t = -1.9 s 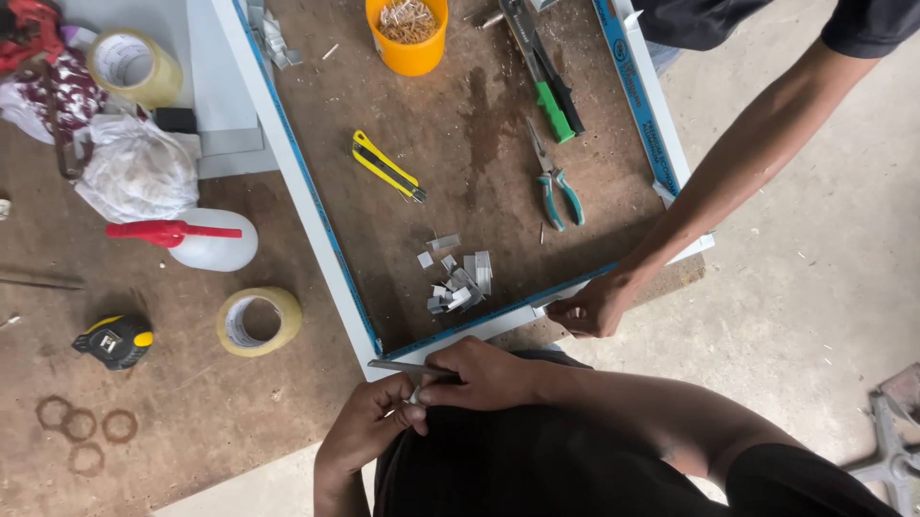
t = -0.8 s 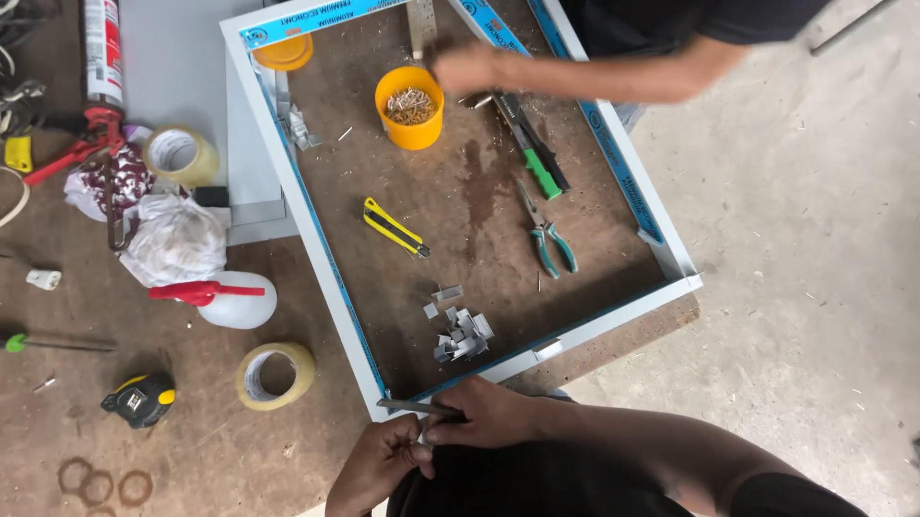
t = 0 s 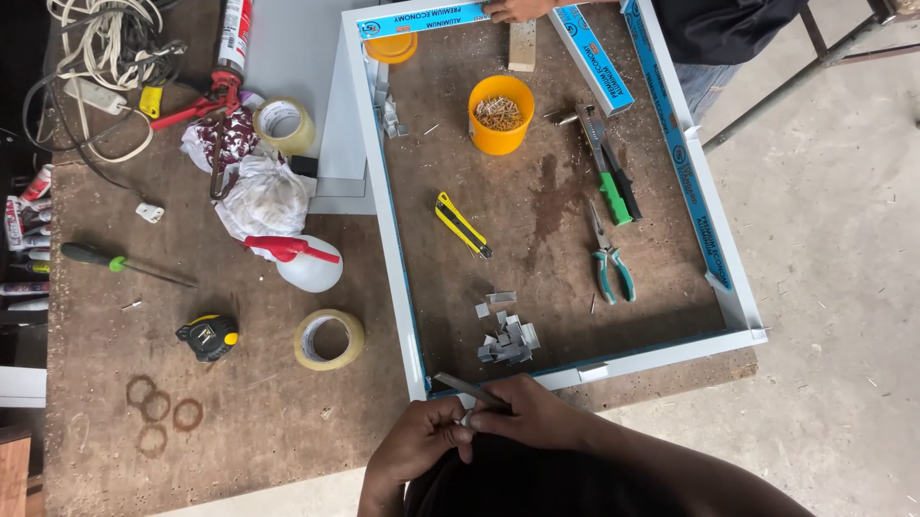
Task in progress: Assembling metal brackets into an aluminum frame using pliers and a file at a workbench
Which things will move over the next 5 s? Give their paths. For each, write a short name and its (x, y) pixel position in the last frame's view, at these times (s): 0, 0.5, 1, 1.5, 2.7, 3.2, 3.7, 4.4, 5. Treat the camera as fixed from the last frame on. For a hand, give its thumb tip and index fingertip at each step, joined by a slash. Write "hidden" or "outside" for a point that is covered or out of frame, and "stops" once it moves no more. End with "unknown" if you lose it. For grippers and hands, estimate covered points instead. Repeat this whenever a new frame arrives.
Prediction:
flat metal file: (476, 392) (479, 389) (487, 347) (517, 318) (488, 300) (502, 305) (489, 292) (502, 317) (509, 309)
small aluminum angle bracket: (467, 418) (469, 419) (476, 380) (495, 317) (429, 321) (434, 315) (478, 343) (450, 321) (441, 333)
left hand: (474, 430)/(459, 444) (473, 424)/(466, 434) (473, 384)/(472, 391) (487, 318)/(498, 330) (424, 330)/(442, 336) (417, 316)/(447, 326) (469, 341)/(475, 357) (444, 334)/(459, 334) (427, 343)/(442, 345)
right hand: (472, 421)/(493, 423) (474, 416)/(494, 419) (484, 373)/(497, 380) (536, 347)/(528, 317) (502, 323)/(485, 320) (519, 324)/(497, 311) (487, 330)/(471, 286) (470, 336)/(461, 328) (528, 332)/(510, 313)

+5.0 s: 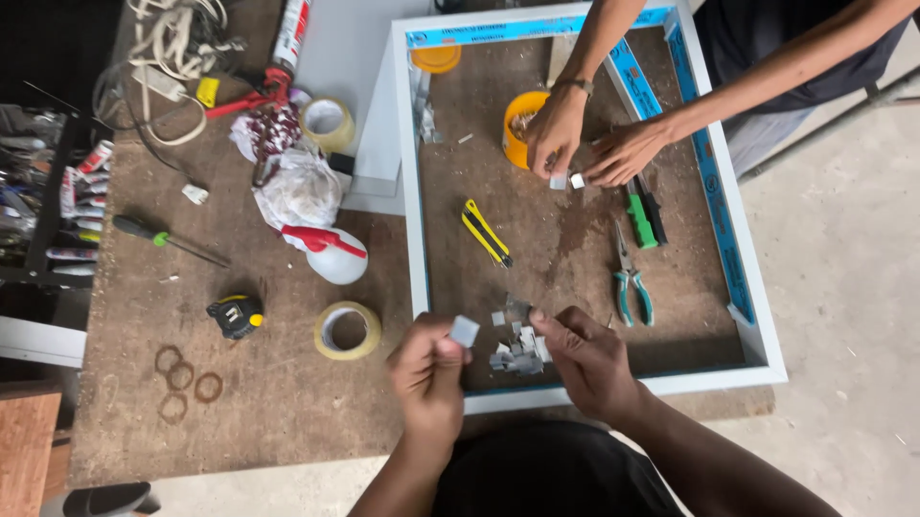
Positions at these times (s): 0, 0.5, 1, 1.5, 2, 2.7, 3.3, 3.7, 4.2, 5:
flat metal file: (529, 316) (567, 274) (562, 231) (575, 179) (591, 156) (578, 222) (574, 266) (572, 314) (536, 313) (523, 318)
small aluminum angle bracket: (463, 330) (477, 325) (487, 319) (492, 318) hidden hidden hidden hidden hidden hidden
small aluminum angle bracket: (578, 181) (578, 181) (578, 181) (578, 181) (572, 209) (561, 264) (541, 322) (489, 318) (485, 324) (512, 346)
left hand: (449, 338)/(462, 343) (472, 320)/(472, 327) (481, 325)/(480, 320) (486, 324)/(485, 313) (491, 321)/(484, 301) (506, 278)/(514, 251) (530, 325)/(534, 334) (482, 319)/(492, 326) (473, 328)/(481, 331) (506, 357)/(505, 369)
right hand: (546, 341)/(531, 320) (563, 289)/(564, 270) (551, 247)/(560, 258) (557, 194)/(561, 200) (566, 176)/(578, 172) (563, 267)/(563, 250) (567, 304)/(563, 293) (566, 334)/(560, 314) (554, 334)/(543, 318) (518, 354)/(516, 339)

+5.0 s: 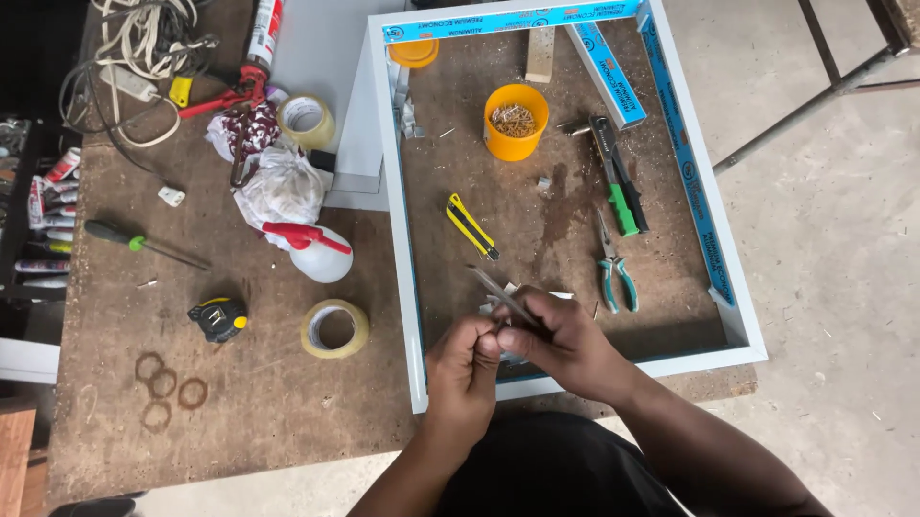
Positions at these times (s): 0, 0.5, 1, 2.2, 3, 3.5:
flat metal file: (507, 302) (507, 329) (572, 272) (525, 224) (523, 235) (523, 235)
small aluminum angle bracket: (497, 327) (482, 326) (439, 312) hidden hidden hidden
left hand: (492, 339)/(492, 352) (490, 336)/(491, 347) (434, 314)/(435, 323) (406, 388)/(397, 381) (427, 360)/(395, 341) (433, 372)/(396, 361)
right hand: (504, 337)/(502, 322) (535, 343)/(523, 315) (572, 298)/(560, 275) (523, 236)/(519, 220) (688, 221)/(722, 199) (698, 239)/(709, 231)

